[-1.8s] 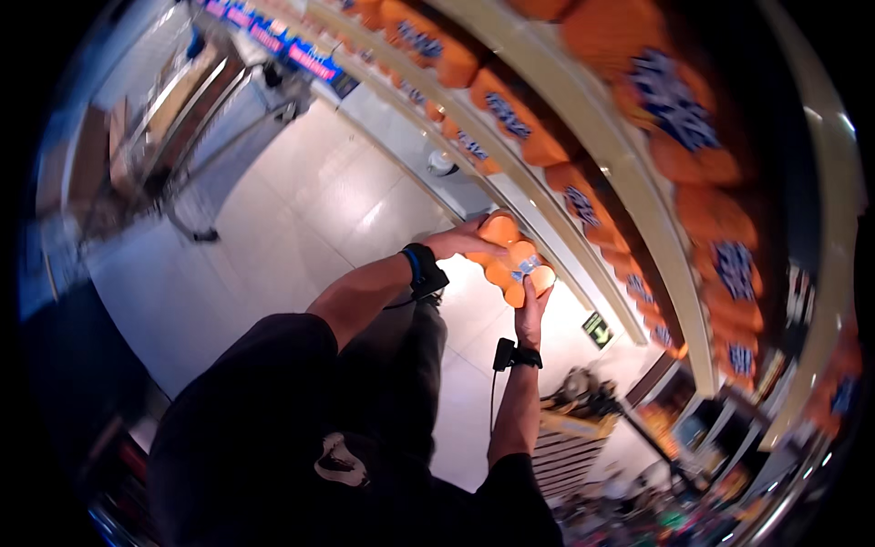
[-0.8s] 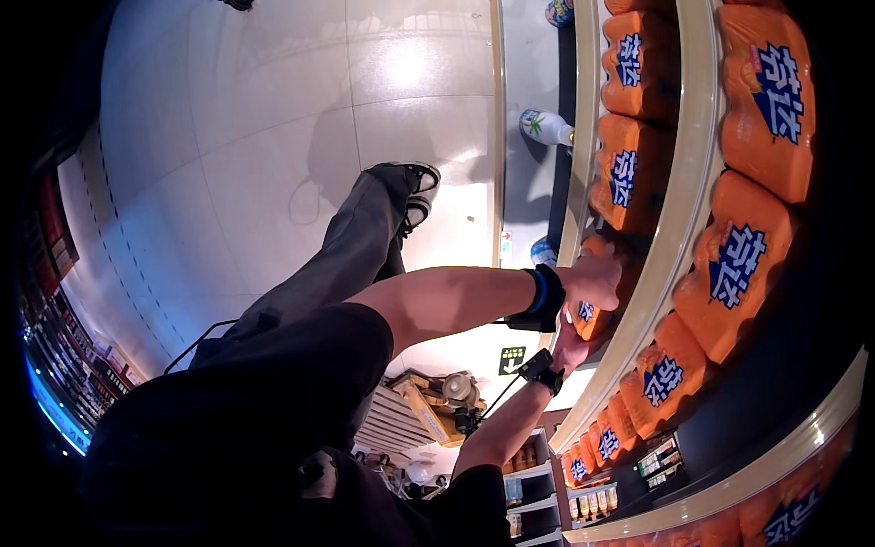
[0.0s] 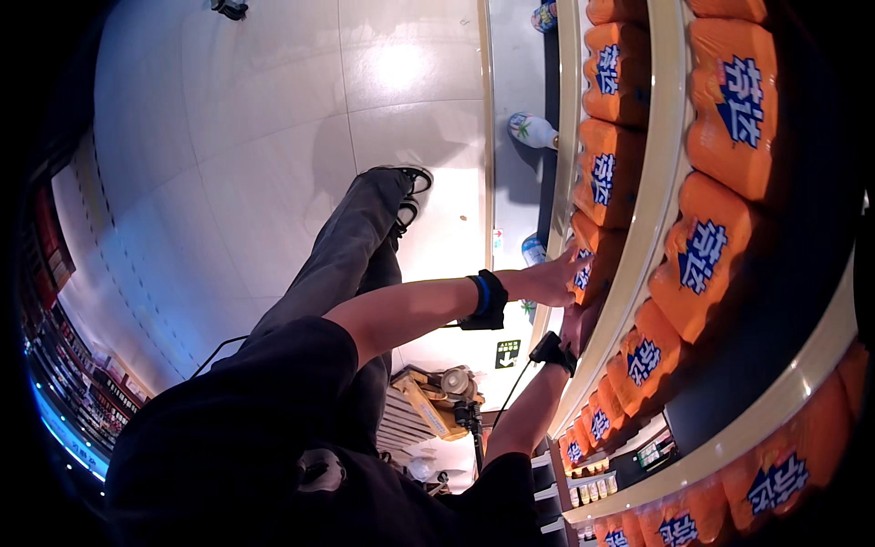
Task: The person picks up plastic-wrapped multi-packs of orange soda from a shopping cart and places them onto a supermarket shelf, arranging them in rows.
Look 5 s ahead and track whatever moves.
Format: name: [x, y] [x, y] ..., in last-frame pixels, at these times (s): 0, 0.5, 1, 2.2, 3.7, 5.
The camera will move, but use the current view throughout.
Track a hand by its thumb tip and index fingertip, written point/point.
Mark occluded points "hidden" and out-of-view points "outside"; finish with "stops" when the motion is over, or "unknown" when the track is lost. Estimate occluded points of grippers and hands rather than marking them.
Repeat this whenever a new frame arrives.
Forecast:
left hand: [571, 301]/[588, 262] [423, 192]/[430, 186] [130, 125]/[163, 107] unknown
right hand: [589, 305]/[602, 288] [541, 266]/[545, 253] [470, 95]/[534, 69] unknown

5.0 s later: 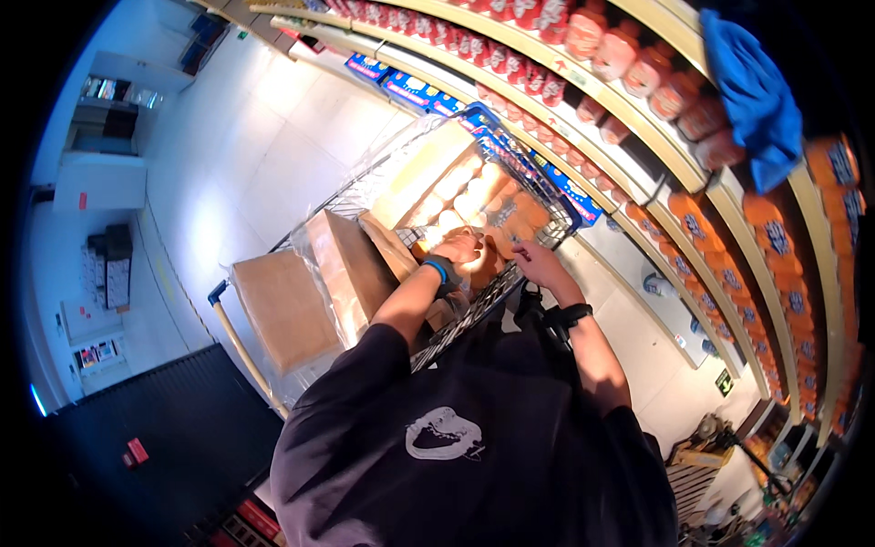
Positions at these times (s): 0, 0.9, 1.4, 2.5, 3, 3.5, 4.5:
clear plastic shrink wrap: [479, 243] [476, 249] [476, 250] [478, 247] [475, 241] [472, 247] [488, 268]
left hand: [479, 253]/[482, 236] [469, 245]/[480, 241] [470, 260]/[473, 247] [479, 258]/[478, 241] [480, 257]/[475, 246] [469, 253]/[467, 254] [496, 284]/[491, 281]
right hand: [514, 256]/[515, 250] [524, 245]/[521, 246] [526, 244]/[523, 247] [505, 255]/[510, 248] [480, 250]/[479, 246] [481, 249]/[480, 250] [499, 280]/[500, 274]

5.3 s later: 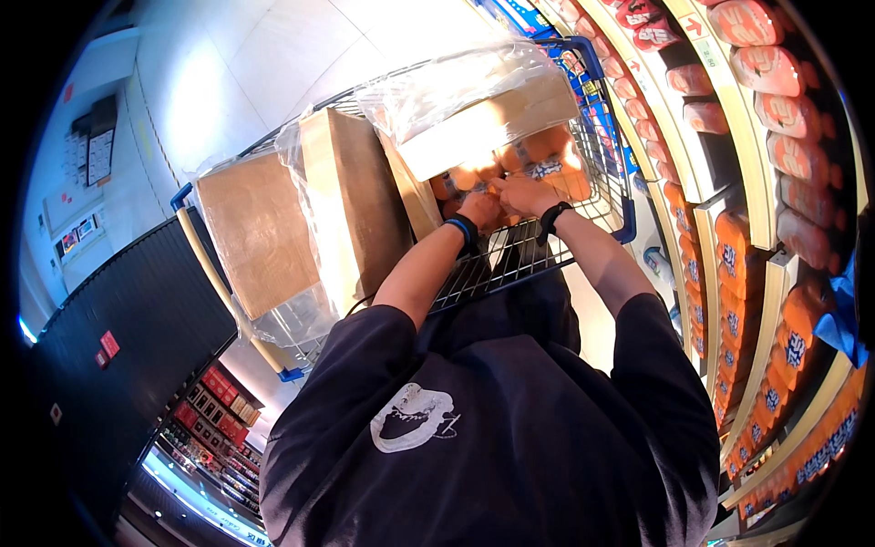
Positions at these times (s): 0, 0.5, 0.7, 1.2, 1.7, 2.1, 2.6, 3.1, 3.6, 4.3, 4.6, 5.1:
clear plastic shrink wrap: [499, 200] [503, 201] [502, 199] [494, 195] [492, 193] [494, 198] [497, 199] [504, 197] [510, 191] [519, 181] [532, 181] [533, 180]
left hand: [496, 218]/[492, 213] [495, 225]/[490, 218] [489, 223]/[486, 219] [475, 213]/[480, 210] [479, 209]/[480, 204] [484, 225]/[490, 212] [495, 219]/[491, 216] [492, 222]/[493, 219] [496, 207]/[499, 205] [517, 196]/[525, 168] [540, 204]/[553, 197] [538, 192]/[547, 191]
right hand: [511, 202]/[510, 197] [524, 214]/[522, 214] [525, 212]/[522, 213] [511, 212]/[515, 211] [505, 205]/[508, 206] [506, 213]/[510, 210] [512, 213]/[514, 206] [533, 208]/[534, 209] [527, 203]/[534, 200] [520, 197]/[522, 187] [565, 218]/[570, 199] [564, 243]/[574, 242]

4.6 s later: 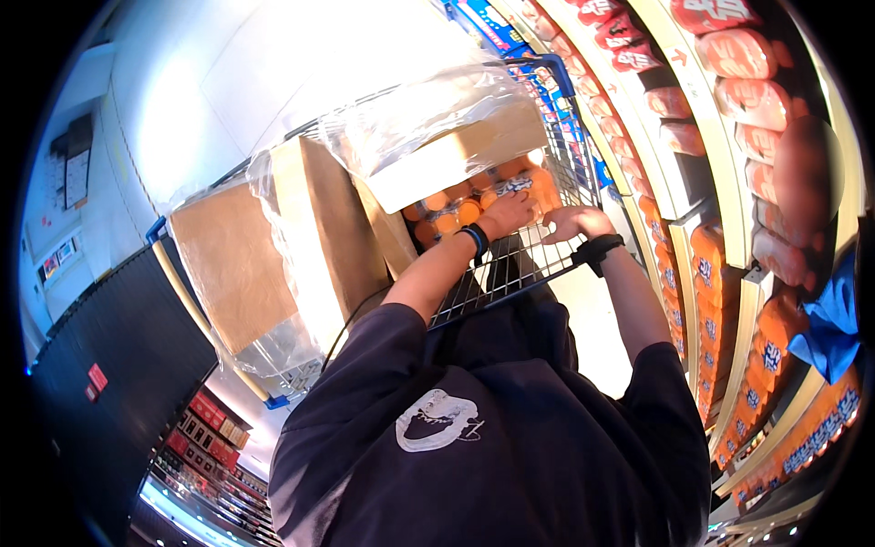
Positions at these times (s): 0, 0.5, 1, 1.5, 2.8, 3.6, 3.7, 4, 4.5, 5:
clear plastic shrink wrap: [507, 204] [509, 203] [509, 194] [514, 187] [518, 181] [522, 175] [521, 175] [524, 177] [522, 170] [521, 166]
left hand: [517, 225]/[529, 218] [514, 215]/[523, 213] [528, 193]/[528, 180] [522, 199]/[523, 192] [526, 188]/[535, 175] [539, 177]/[543, 169] [541, 181]/[542, 171] [534, 190]/[542, 177] [543, 174]/[542, 171] [535, 179]/[542, 163]
right hand: [542, 242]/[546, 221] [541, 265]/[551, 262] [540, 263]/[548, 262] [540, 263]/[547, 261] [537, 264]/[548, 264] [536, 262]/[552, 263] [536, 263]/[552, 264] [537, 262]/[551, 262] [537, 266]/[545, 263] [532, 199]/[543, 188]

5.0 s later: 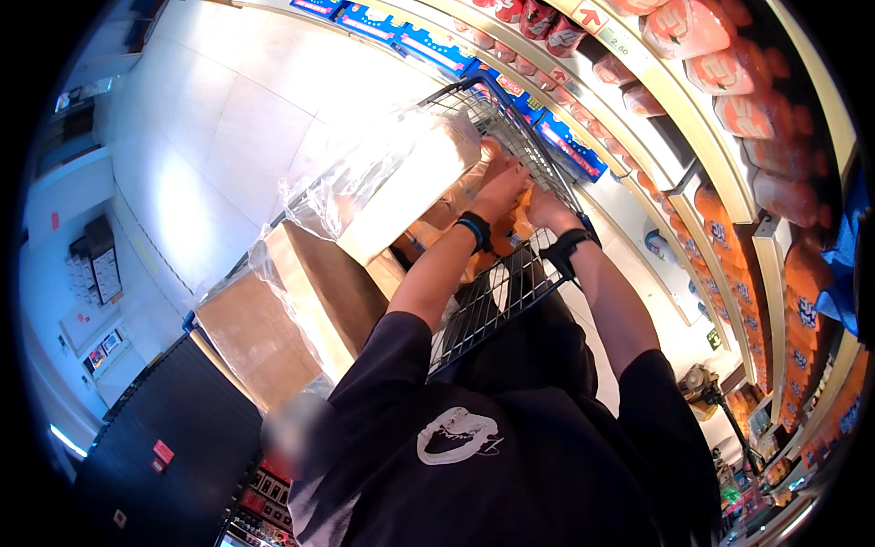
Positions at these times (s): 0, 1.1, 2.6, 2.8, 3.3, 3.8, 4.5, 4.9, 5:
orange soda multi-pack: [481, 165] [481, 165] [481, 165] [481, 165] [481, 165] [481, 165] [481, 165] [481, 165] [473, 183]
clear plastic shrink wrap: [503, 183] [493, 179] [452, 212] [437, 228] [481, 229] [478, 206] [458, 212] [456, 209] [464, 200]
left hand: [520, 191]/[522, 174] [509, 174]/[507, 169] [468, 237]/[456, 230] [434, 235]/[425, 235] [495, 259]/[494, 252] [475, 221]/[473, 219] [457, 219]/[459, 217] [452, 213]/[449, 215] [465, 207]/[458, 204]
right hand: [523, 212]/[533, 197] [526, 206]/[548, 199] [528, 204]/[548, 195] [527, 204]/[535, 192] [519, 229]/[518, 223] [500, 200]/[505, 190] [460, 208]/[460, 196] [501, 178]/[510, 158] [505, 176]/[513, 158]

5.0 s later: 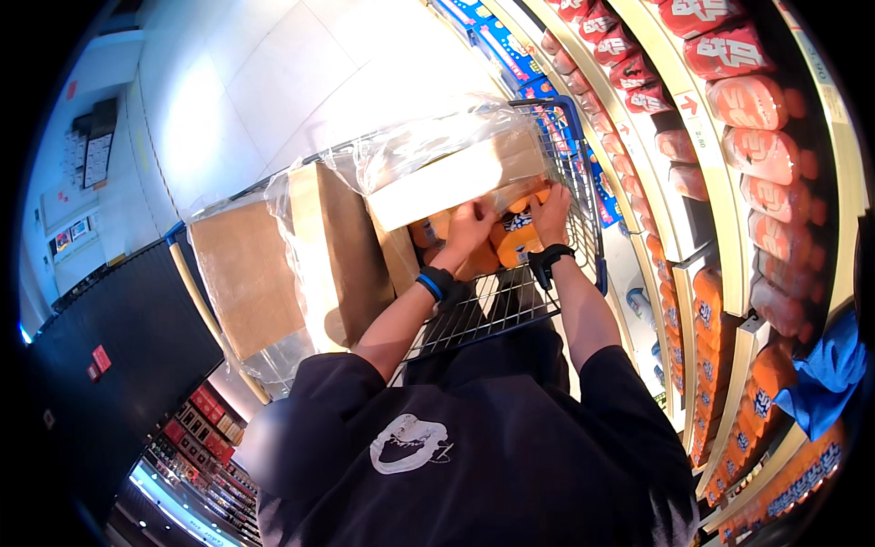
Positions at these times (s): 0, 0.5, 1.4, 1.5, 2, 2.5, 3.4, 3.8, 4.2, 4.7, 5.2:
orange soda multi-pack: [521, 196] [516, 188] [518, 185] [519, 185] [520, 184] [516, 188] [508, 190] [510, 187] [513, 187] [506, 192] [504, 189]
clear plastic shrink wrap: [492, 204] [494, 190] [480, 178] [481, 179] [475, 182] [458, 191] [435, 204] [459, 211] [462, 209] [446, 212] [446, 212]
left hand: [490, 211]/[484, 205] [516, 199]/[517, 196] [491, 166]/[486, 177] [502, 168]/[488, 174] [497, 180]/[489, 171] [471, 183]/[466, 185] [436, 191]/[420, 184] [497, 225]/[492, 209] [507, 226]/[497, 202] [492, 236]/[481, 213] [493, 212]/[493, 209]
right hand: [536, 196]/[549, 182] [534, 188]/[548, 179] [538, 186]/[546, 181] [538, 186]/[547, 180] [537, 187]/[547, 181] [537, 186]/[545, 181] [539, 185]/[546, 180] [540, 180]/[546, 178] [546, 179]/[549, 175] [530, 192]/[539, 182] [516, 196]/[537, 178]

